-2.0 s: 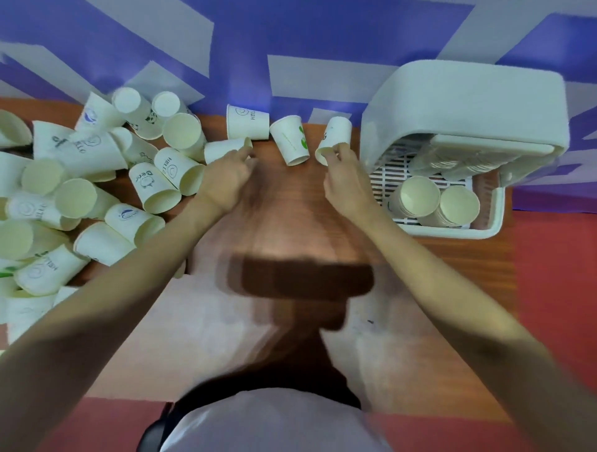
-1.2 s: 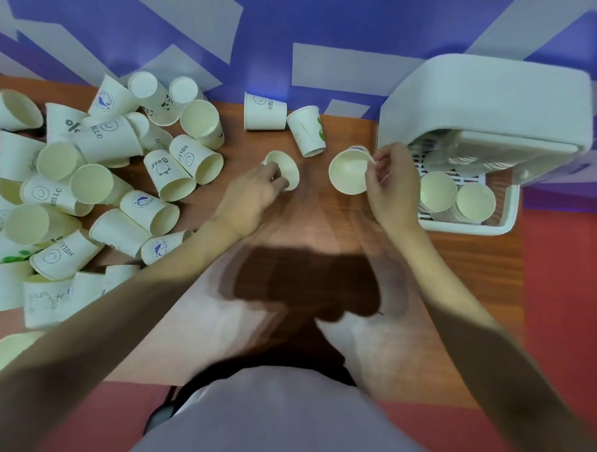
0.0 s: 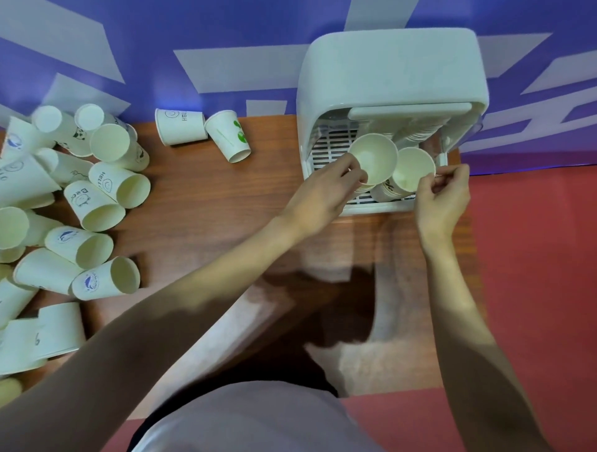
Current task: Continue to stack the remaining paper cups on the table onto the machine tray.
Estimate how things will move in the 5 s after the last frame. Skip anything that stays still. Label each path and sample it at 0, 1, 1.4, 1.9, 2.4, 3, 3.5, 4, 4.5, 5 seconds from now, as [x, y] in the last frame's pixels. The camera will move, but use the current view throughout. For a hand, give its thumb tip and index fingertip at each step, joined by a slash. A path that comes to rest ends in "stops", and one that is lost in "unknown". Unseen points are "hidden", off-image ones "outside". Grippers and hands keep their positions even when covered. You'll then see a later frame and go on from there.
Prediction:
white paper cup: [371, 161] [362, 176] [354, 170] [354, 170] [354, 170] [354, 170] hidden hidden hidden hidden
HELLO smiley paper cup: [180, 127] [180, 127] [180, 127] [180, 127] [182, 127] [228, 157] [372, 146] [366, 165] [358, 173] [358, 173]
paper cup with green leaves: [229, 136] [229, 136] [229, 136] [250, 126] [262, 149] [300, 161] [437, 148] [410, 167] [403, 174] [403, 174]
paper cup with blue logo: [106, 279] [106, 279] [106, 279] [106, 279] [106, 279] [106, 279] [106, 279] [106, 279] [106, 279] [121, 274]
left hand: [354, 183]/[357, 179] [343, 193]/[349, 193] [276, 200]/[279, 187] [154, 137]/[152, 136] [163, 139]/[161, 135] [210, 175]/[214, 168] [350, 176]/[356, 166] [337, 188]/[351, 182] [312, 197]/[317, 182] [108, 284]/[107, 266]
right hand: [432, 177]/[435, 174] [427, 179]/[431, 177] [356, 175]/[363, 168] [249, 144]/[246, 113] [255, 130]/[256, 117] [313, 181]/[309, 179] [433, 174]/[429, 165] [404, 187]/[400, 180] [384, 188]/[384, 178] [195, 262]/[191, 249]

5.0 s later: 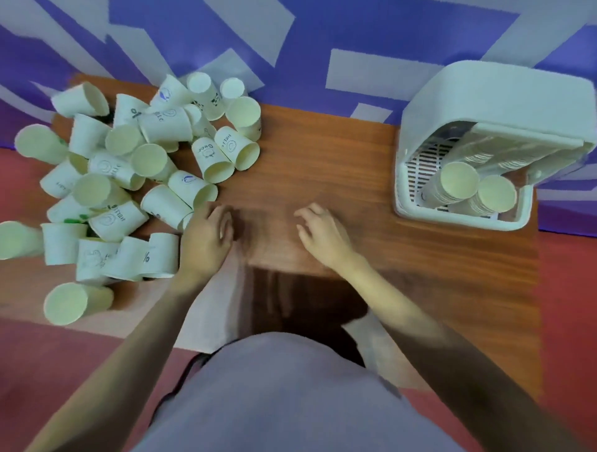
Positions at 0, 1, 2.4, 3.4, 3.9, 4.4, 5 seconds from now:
paper cup with blue logo: [216, 223] [257, 217] [523, 188] [498, 192] stops
paper cup with percent print: [162, 254] [160, 252] [485, 168] [460, 178] stops
HELLO smiley paper cup: [237, 148] [237, 148] [237, 148] [237, 148] [237, 148] [237, 148] [264, 174]
left hand: [227, 223]/[229, 208] [167, 259]/[169, 273] [467, 181]/[463, 181] [403, 196]/[410, 181] [201, 222]/[197, 206] [149, 195]/[135, 182] [165, 212]/[162, 214]
right hand: [300, 223]/[296, 213] [270, 229]/[269, 229] [518, 210]/[511, 207] [460, 202]/[462, 192] [296, 208]/[289, 184] [267, 153]/[251, 131] [272, 162]/[271, 161]

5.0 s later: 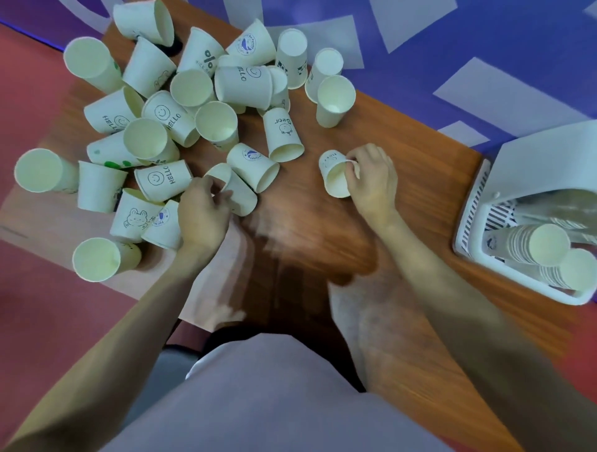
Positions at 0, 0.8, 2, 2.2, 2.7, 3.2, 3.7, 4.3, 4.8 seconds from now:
HELLO smiley paper cup: [337, 173] [553, 277] [568, 266] [571, 267] [583, 272] stops
paper cup with percent print: [231, 189] [507, 230] [544, 245] stops
paper cup with blue logo: [253, 167] [253, 167] [253, 167] [253, 167] [253, 167] [253, 167] [253, 167] [266, 187] [393, 227]
paper cup with bear print: [283, 135] [283, 135] [283, 135] [283, 135] [283, 135] [283, 135] [283, 135] [324, 174] [468, 262]
left hand: [224, 189]/[219, 190] [493, 248]/[493, 247] [513, 253]/[517, 256] [522, 257]/[530, 251] [360, 244]/[363, 233] [258, 196]/[245, 202] [256, 181]/[242, 198] [246, 183]/[236, 201] [376, 220]/[354, 239]
right hand: [353, 165]/[352, 163] [595, 294]/[586, 297] outside/[588, 284] outside [455, 259]/[467, 243] [330, 202]/[334, 181] [295, 154]/[305, 145] [343, 178]/[347, 172] [498, 281]/[504, 274]

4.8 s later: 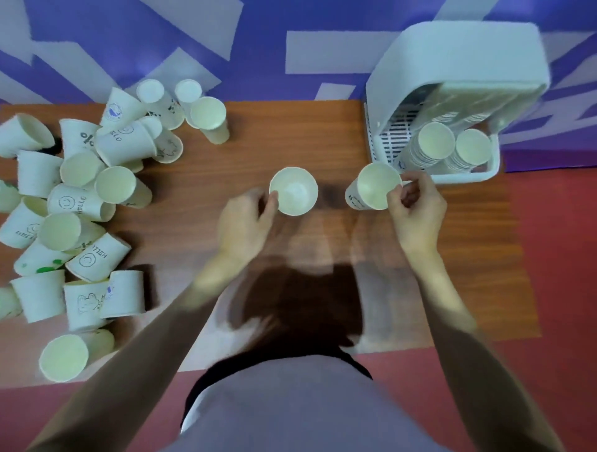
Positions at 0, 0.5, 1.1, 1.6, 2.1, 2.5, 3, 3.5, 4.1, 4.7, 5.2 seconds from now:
paper cup with blue logo: [293, 191] [475, 117] [443, 139] [436, 140] [436, 140] [436, 140] [436, 140] [436, 140] [436, 140] hidden hidden
paper cup with bear print: [373, 187] [521, 131] [472, 146] [473, 146] [474, 147] [474, 147] [474, 147] [474, 147] [474, 147] hidden hidden
white paper cup: [121, 187] [121, 187] [121, 187] [121, 187] [121, 187] [121, 187] [121, 185] [152, 203] [313, 191] [464, 126] [441, 138]
paper cup with blue logo: [211, 119] [211, 119] [211, 119] [211, 119] [211, 119] [211, 119] [209, 117] [240, 137] [434, 166] [512, 134] [477, 143]
left hand: [273, 193]/[263, 217] [457, 107]/[439, 130] [431, 133]/[421, 150] [394, 144]/[381, 173] [212, 213]/[212, 221] [120, 203]/[109, 193] [123, 197]/[125, 200] [157, 217]/[157, 221] [312, 211]/[311, 209] [452, 148]/[449, 148] [420, 155]/[426, 155]
right hand: [398, 189]/[400, 181] [560, 143]/[554, 137] [498, 152]/[499, 150] [489, 154]/[500, 152] [294, 210]/[295, 197] [228, 174]/[220, 149] [213, 130]/[212, 127] [248, 149]/[247, 150] [439, 194]/[435, 190] [513, 157]/[507, 151] [481, 166]/[471, 169]

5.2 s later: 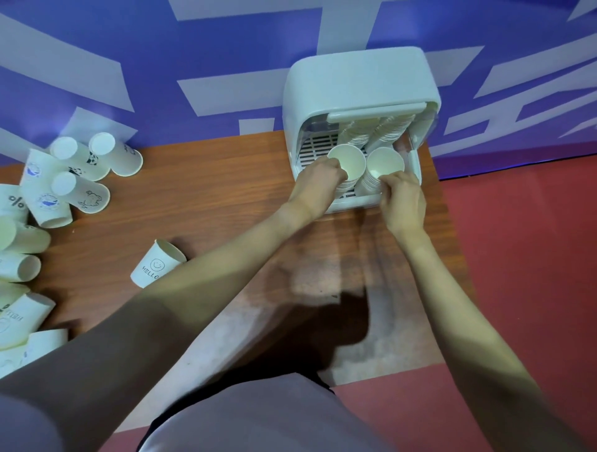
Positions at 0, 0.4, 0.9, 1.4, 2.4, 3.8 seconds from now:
HELLO smiley paper cup: [158, 264] [158, 264] [158, 264] [127, 251] [300, 213] [386, 162]
paper cup with blue logo: [45, 345] [45, 345] [45, 345] [43, 352] [226, 231] [345, 161]
left hand: [328, 182]/[337, 181] [271, 213]/[271, 204] [78, 332]/[76, 322] [16, 388]/[29, 349] [193, 225]/[200, 231] [326, 158]/[316, 160]
right hand: [391, 186]/[384, 190] [334, 206]/[334, 190] [178, 270]/[171, 239] [128, 255]/[128, 236] [303, 236]/[300, 231] [383, 180]/[384, 166]

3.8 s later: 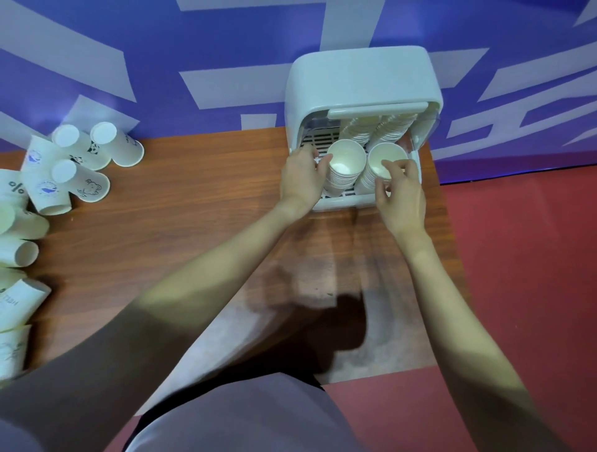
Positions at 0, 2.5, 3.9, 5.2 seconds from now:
paper cup with bunny print: [12, 350] [46, 312] [360, 140] [304, 181]
HELLO smiley paper cup: [21, 304] [67, 265] [407, 150] [337, 190]
left hand: [326, 154]/[316, 157] [37, 320]/[32, 312] [345, 162]/[339, 160] [48, 315]/[44, 299]
right hand: [382, 178]/[383, 165] [108, 266]/[93, 251] [409, 172]/[406, 168] [159, 321]/[156, 305]

